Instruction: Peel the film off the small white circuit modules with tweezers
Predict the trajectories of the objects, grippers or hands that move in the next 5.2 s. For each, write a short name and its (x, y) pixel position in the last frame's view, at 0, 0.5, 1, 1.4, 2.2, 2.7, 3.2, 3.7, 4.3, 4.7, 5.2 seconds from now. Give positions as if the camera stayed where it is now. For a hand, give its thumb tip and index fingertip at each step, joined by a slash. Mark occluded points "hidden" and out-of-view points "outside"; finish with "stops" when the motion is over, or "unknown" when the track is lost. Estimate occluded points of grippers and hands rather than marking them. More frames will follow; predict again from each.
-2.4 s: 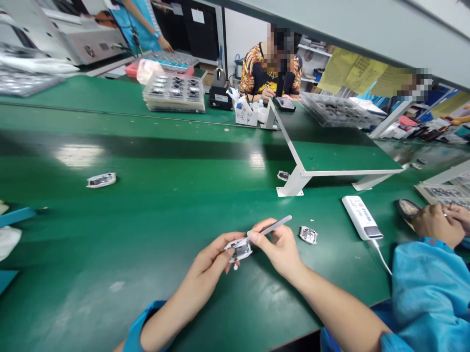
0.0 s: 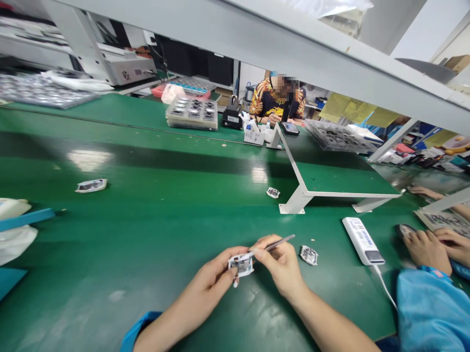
metal tweezers: (273, 244) (274, 246) (277, 245) (278, 246) (275, 250) (276, 272) (275, 260) (272, 261) stops
small white circuit module: (241, 265) (240, 266) (232, 254) (231, 259) (239, 267) (233, 272) stops
left hand: (242, 265)/(249, 256) (243, 264)/(249, 257) (231, 245)/(238, 240) (241, 251)/(239, 248) (241, 251)/(245, 254) (241, 253)/(242, 261) (241, 254)/(245, 259) (247, 258)/(245, 268) (245, 255)/(245, 265) (241, 257)/(246, 258) (241, 263)/(246, 261)
right hand: (255, 250)/(256, 251) (253, 251)/(255, 252) (257, 248)/(257, 243) (261, 249)/(261, 246) (253, 255)/(253, 252) (251, 273)/(248, 272) (253, 263)/(253, 264) (251, 263)/(250, 264) (253, 259)/(253, 259) (254, 259)/(254, 259) (251, 264)/(252, 262)

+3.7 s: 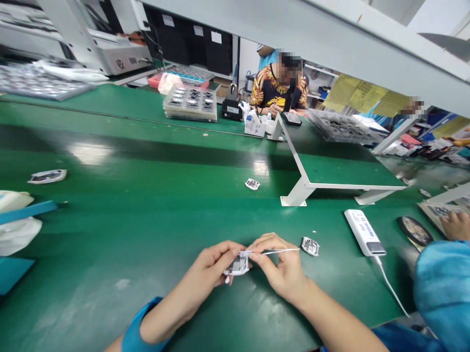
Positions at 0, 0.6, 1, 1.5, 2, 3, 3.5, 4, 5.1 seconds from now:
metal tweezers: (273, 252) (273, 248) (273, 248) (272, 250) (271, 252) (274, 254) (277, 248) (277, 257) (259, 242)
small white circuit module: (237, 263) (236, 261) (238, 259) (240, 260) (241, 261) (240, 259) (238, 258) (235, 259) (195, 182)
left hand: (248, 249)/(246, 258) (246, 246)/(247, 255) (242, 248)/(248, 249) (242, 254)/(248, 252) (245, 256)/(250, 253) (246, 251)/(250, 248) (247, 251)/(249, 246) (244, 248)/(248, 248) (210, 187)/(201, 179)
right hand: (252, 254)/(251, 255) (254, 250)/(254, 250) (255, 250)/(255, 250) (252, 254)/(253, 253) (253, 254)/(253, 253) (253, 255)/(252, 254) (255, 250)/(258, 249) (253, 256)/(253, 257) (249, 245)/(250, 243)

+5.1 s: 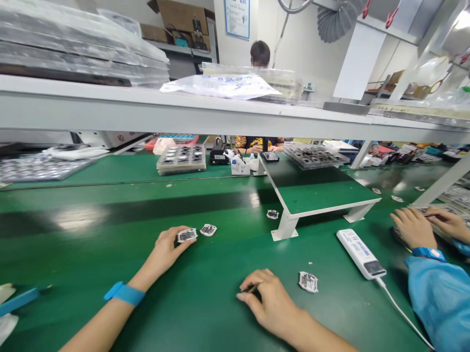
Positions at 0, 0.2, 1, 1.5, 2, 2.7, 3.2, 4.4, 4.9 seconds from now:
metal tweezers: (250, 289) (251, 288) (251, 290) (251, 290) (262, 274) (252, 278) (253, 280) (263, 275) (263, 276)
small white circuit module: (187, 235) (187, 233) (187, 227) stops
small white circuit module: (209, 230) (209, 230) (219, 235) (227, 263) (228, 296) (228, 296) (230, 297) (230, 296) (207, 235)
right hand: (241, 295)/(242, 293) (242, 296)/(241, 293) (242, 297)/(242, 292) (241, 297)/(242, 293) (244, 281)/(246, 280) (235, 284)/(235, 284) (234, 285)/(236, 287) (246, 279)/(247, 278) (246, 280)/(247, 280)

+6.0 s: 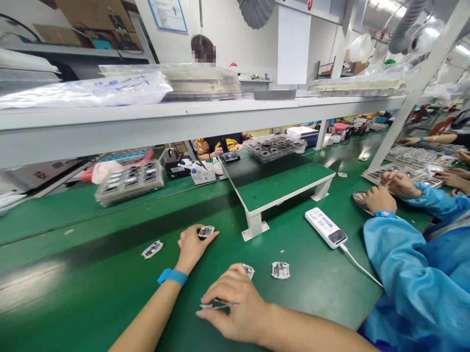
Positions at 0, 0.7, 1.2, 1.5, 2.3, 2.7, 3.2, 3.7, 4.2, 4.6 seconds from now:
metal tweezers: (219, 306) (225, 290) (205, 327) (210, 315) (221, 290) (221, 292) (222, 290) (221, 292) (216, 307) (215, 301)
small white circuit module: (206, 232) (184, 336) (172, 344) (168, 345) (167, 343) (171, 340) (172, 339) (172, 341) (174, 338) (169, 345)
left hand: (217, 231)/(204, 227) (204, 338)/(205, 312) (199, 341)/(205, 319) (196, 343)/(201, 316) (190, 328)/(196, 321) (191, 333)/(197, 322) (189, 337)/(198, 321) (189, 329)/(198, 318) (187, 324)/(199, 315) (182, 328)/(198, 320)
right hand: (196, 314)/(206, 307) (199, 309)/(204, 304) (181, 343)/(183, 342) (187, 330)/(191, 325) (198, 310)/(205, 305) (196, 314)/(204, 309) (198, 311)/(205, 307) (196, 314)/(203, 311) (193, 324)/(194, 322) (190, 326)/(195, 322)

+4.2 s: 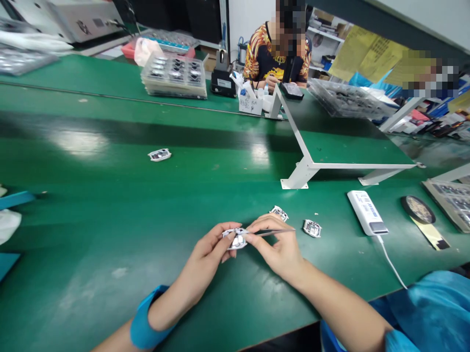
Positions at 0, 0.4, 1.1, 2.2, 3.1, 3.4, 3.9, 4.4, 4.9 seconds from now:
metal tweezers: (270, 232) (269, 227) (272, 223) (272, 225) (272, 227) (271, 229) (272, 252) (271, 234) (269, 231)
small white circuit module: (235, 239) (235, 243) (238, 242) (236, 244) (229, 249) (225, 253) (219, 258) stops
left hand: (238, 232)/(240, 228) (236, 233)/(242, 232) (240, 238)/(243, 233) (239, 243)/(243, 232) (232, 232)/(240, 233) (236, 234)/(239, 239) (237, 234)/(238, 240) (235, 234)/(241, 239) (240, 234)/(241, 239)
right hand: (247, 235)/(248, 234) (245, 235)/(248, 234) (248, 230)/(252, 229) (247, 234)/(251, 233) (250, 232)/(252, 228) (247, 237)/(249, 234) (243, 251)/(243, 254) (248, 240)/(248, 239) (247, 240)/(248, 239)

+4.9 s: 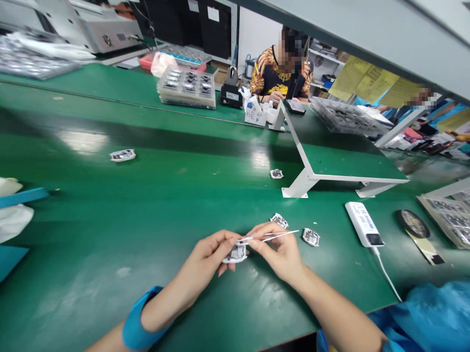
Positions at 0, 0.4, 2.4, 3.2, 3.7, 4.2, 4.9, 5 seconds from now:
metal tweezers: (272, 236) (271, 238) hidden hidden hidden (284, 224) (268, 243) (269, 245)
small white circuit module: (234, 252) (235, 253) hidden hidden (189, 161) stops
small white circuit module: (276, 174) (276, 174) (276, 174) (276, 174) (262, 168) (245, 222) (240, 247) (240, 247)

